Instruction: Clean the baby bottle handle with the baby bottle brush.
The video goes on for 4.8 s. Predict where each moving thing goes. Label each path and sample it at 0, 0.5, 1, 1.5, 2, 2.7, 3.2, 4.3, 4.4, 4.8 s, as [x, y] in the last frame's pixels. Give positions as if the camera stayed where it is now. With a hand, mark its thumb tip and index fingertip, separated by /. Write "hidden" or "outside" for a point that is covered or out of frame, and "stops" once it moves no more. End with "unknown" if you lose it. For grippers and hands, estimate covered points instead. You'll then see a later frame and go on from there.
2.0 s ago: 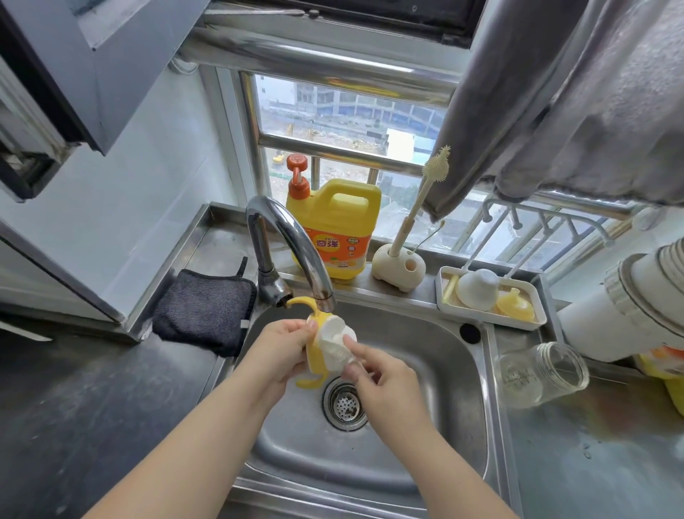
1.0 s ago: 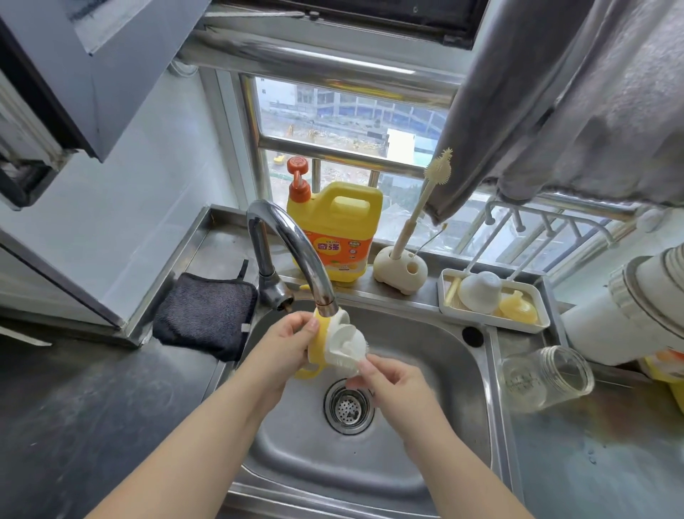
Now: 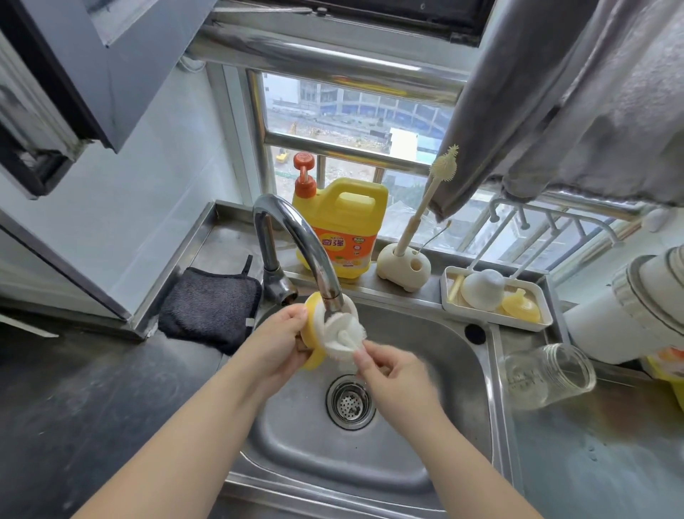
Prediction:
yellow and white baby bottle handle ring: [316, 326] [318, 334] [318, 326] [320, 332] [329, 330] [316, 348] [329, 344] [328, 331] [328, 332] [323, 324]
long white baby bottle brush: [344, 335] [341, 333] [332, 347] [347, 343] [361, 369] [370, 324] [377, 329] [338, 365] [339, 363] [335, 357]
left hand: [310, 309]/[326, 317] [315, 305]/[340, 317] [304, 309]/[329, 315] [322, 308]/[329, 321] [332, 350]/[339, 338] [309, 376]/[310, 363] [319, 343]/[318, 345] [329, 353]/[327, 325] [330, 357]/[329, 330] [326, 347]/[327, 321]
right hand: [355, 353]/[348, 348] [349, 343]/[351, 335] [346, 363]/[342, 354] [360, 348]/[361, 356] [375, 367]/[392, 401] [361, 367]/[361, 376] [362, 372]/[362, 389] [349, 353]/[357, 361] [350, 350]/[358, 360] [339, 348]/[346, 367]

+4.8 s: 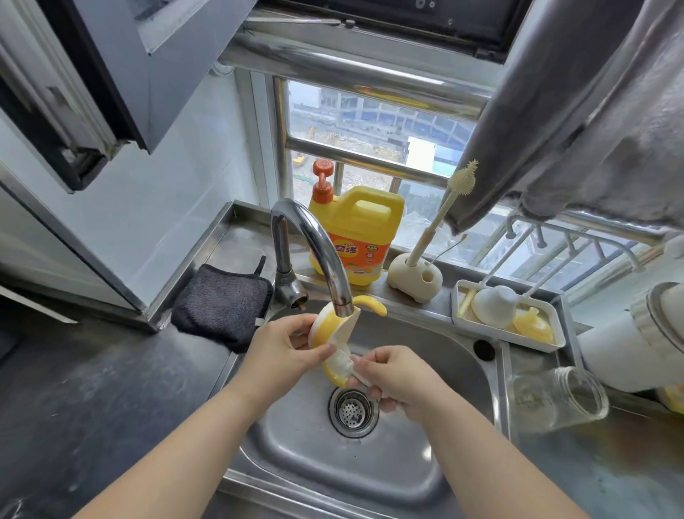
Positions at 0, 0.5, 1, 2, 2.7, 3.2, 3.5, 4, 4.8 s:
yellow and white baby bottle handle ring: [332, 330] [329, 340] [333, 364] [341, 328] [326, 333] [324, 352] [321, 368] [329, 358] [337, 335]
long white baby bottle brush: [342, 364] [348, 346] [441, 353] [345, 363] [331, 346] [328, 360] [329, 368] [335, 359] [329, 361]
left hand: [334, 353]/[336, 327] [333, 344]/[331, 343] [330, 343]/[321, 355] [339, 347]/[341, 330] [315, 346]/[319, 334] [327, 328]/[327, 334] [340, 323]/[313, 337] [315, 325]/[325, 327] [304, 329]/[314, 327]
right hand: [346, 355]/[352, 375] [363, 346]/[373, 353] [380, 358]/[370, 359] [354, 350]/[362, 366] [347, 339]/[352, 354] [340, 346]/[347, 361] [337, 350]/[345, 366] [348, 348]/[354, 361] [346, 355]/[349, 374]

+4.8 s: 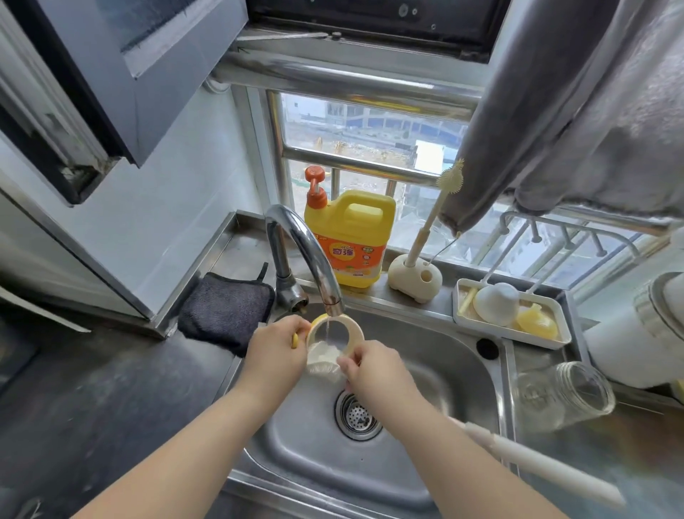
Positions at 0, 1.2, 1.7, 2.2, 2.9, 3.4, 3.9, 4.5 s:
yellow and white baby bottle handle ring: [332, 335] [341, 320] [341, 315] [341, 310] [340, 315] [350, 320] [349, 318] [351, 305]
long white baby bottle brush: [325, 361] [332, 345] [336, 333] [335, 332] [325, 338] [338, 342] [341, 336] [345, 323]
left hand: [300, 330]/[311, 328] [328, 353]/[334, 320] [324, 347]/[338, 300] [318, 349]/[335, 292] [320, 351]/[333, 296] [340, 326]/[336, 299] [339, 319]/[340, 303] [347, 307]/[354, 298]
right hand: [342, 355]/[345, 374] [344, 341]/[341, 359] [352, 331]/[354, 345] [348, 326]/[355, 342] [334, 350]/[322, 333] [354, 350]/[336, 327] [363, 346]/[348, 328] [375, 346]/[353, 302]

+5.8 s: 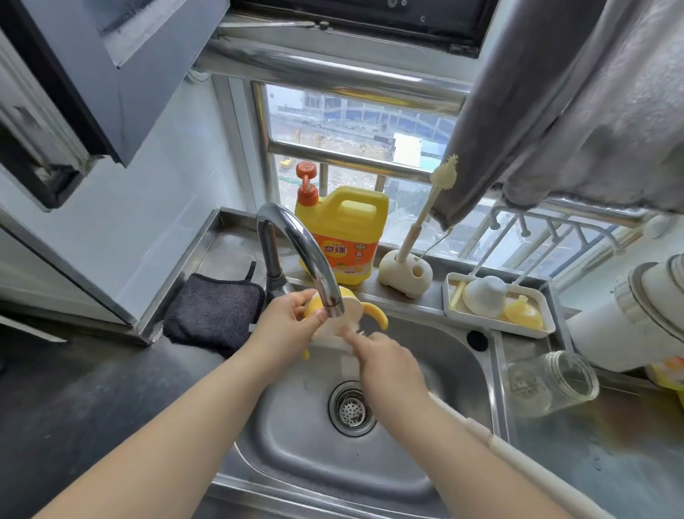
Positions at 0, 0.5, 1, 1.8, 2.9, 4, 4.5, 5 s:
yellow and white baby bottle handle ring: [342, 310] [344, 323] [342, 320] [337, 316] [335, 330] [313, 353] [331, 360] [393, 367]
long white baby bottle brush: [333, 332] [331, 352] [330, 348] [329, 348] [331, 348] [355, 340] [395, 341] [455, 357]
left hand: [326, 309]/[337, 297] [332, 318]/[341, 311] [328, 314]/[338, 307] [325, 312]/[334, 305] [321, 322]/[326, 331] [313, 375]/[316, 352] [320, 398]/[317, 368] [391, 389]/[375, 387]
right hand: [364, 351]/[337, 321] [331, 359]/[318, 348] [342, 353]/[325, 334] [328, 347]/[318, 338] [352, 364]/[331, 334] [364, 361]/[353, 329] [367, 363]/[388, 388] [428, 381]/[445, 394]

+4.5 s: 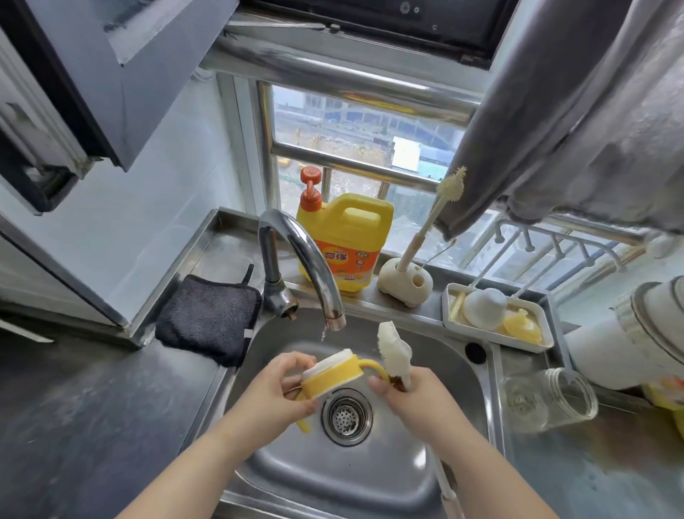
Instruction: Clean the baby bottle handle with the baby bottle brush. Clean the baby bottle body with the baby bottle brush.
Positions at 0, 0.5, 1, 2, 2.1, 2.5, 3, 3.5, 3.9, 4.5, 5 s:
yellow and white baby bottle handle ring: [331, 375] [389, 385] [508, 263] [502, 241] [501, 244] [502, 243] [509, 244] stops
long white baby bottle brush: [397, 355] [456, 373] [560, 412] [581, 405] [580, 403] [579, 394] [559, 379] [620, 420] [617, 430] [366, 351] [354, 338]
clear baby bottle body: [547, 400] [547, 400] [547, 400] [547, 400] [547, 400] [547, 400] [547, 400] [526, 394] [499, 398] [305, 365] [332, 373]
left hand: [317, 411]/[315, 380] [391, 406]/[374, 401] [515, 294]/[509, 289] [484, 273]/[489, 263] [483, 277]/[487, 268] [491, 270]/[492, 255] [488, 284]/[493, 272] [560, 422]/[566, 388] [529, 379]/[511, 387] [275, 337]/[281, 346] [338, 352]/[310, 319]
right hand: [367, 377]/[388, 404] [428, 397]/[446, 412] [527, 418]/[526, 423] [545, 407]/[541, 396] [545, 406]/[539, 396] [545, 396]/[539, 389] [530, 382]/[520, 385] [585, 417]/[570, 419] [574, 430]/[566, 441] [380, 356]/[379, 359] [350, 347]/[339, 339]

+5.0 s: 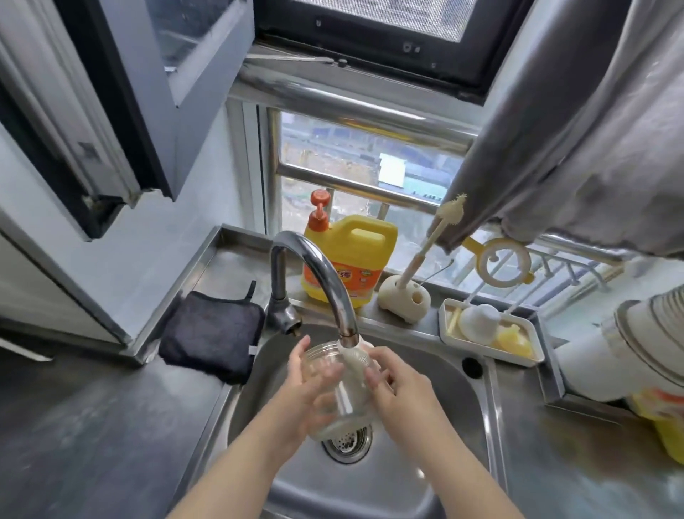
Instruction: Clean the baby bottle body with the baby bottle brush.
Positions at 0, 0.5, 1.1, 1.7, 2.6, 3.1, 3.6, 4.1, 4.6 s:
long white baby bottle brush: [366, 355] [351, 372] [373, 355] [365, 358] [372, 361] [360, 357] [376, 359] [370, 369] [363, 354]
clear baby bottle body: [338, 390] [325, 377] [335, 383] [323, 376] [329, 382] [327, 377] [332, 364] [339, 384] [329, 381]
left hand: [351, 368]/[319, 336] [346, 364]/[348, 355] [348, 371]/[345, 364] [338, 364]/[336, 356] [355, 376]/[331, 353] [351, 373]/[328, 339] [344, 347]/[351, 346] [353, 367]/[347, 358] [342, 350]/[343, 354]
right hand: [362, 364]/[351, 356] [366, 396]/[350, 372] [379, 371]/[366, 350] [375, 370]/[358, 354] [383, 370]/[366, 352] [370, 363]/[352, 343] [386, 369]/[373, 355] [379, 382]/[367, 364] [374, 369]/[357, 347]

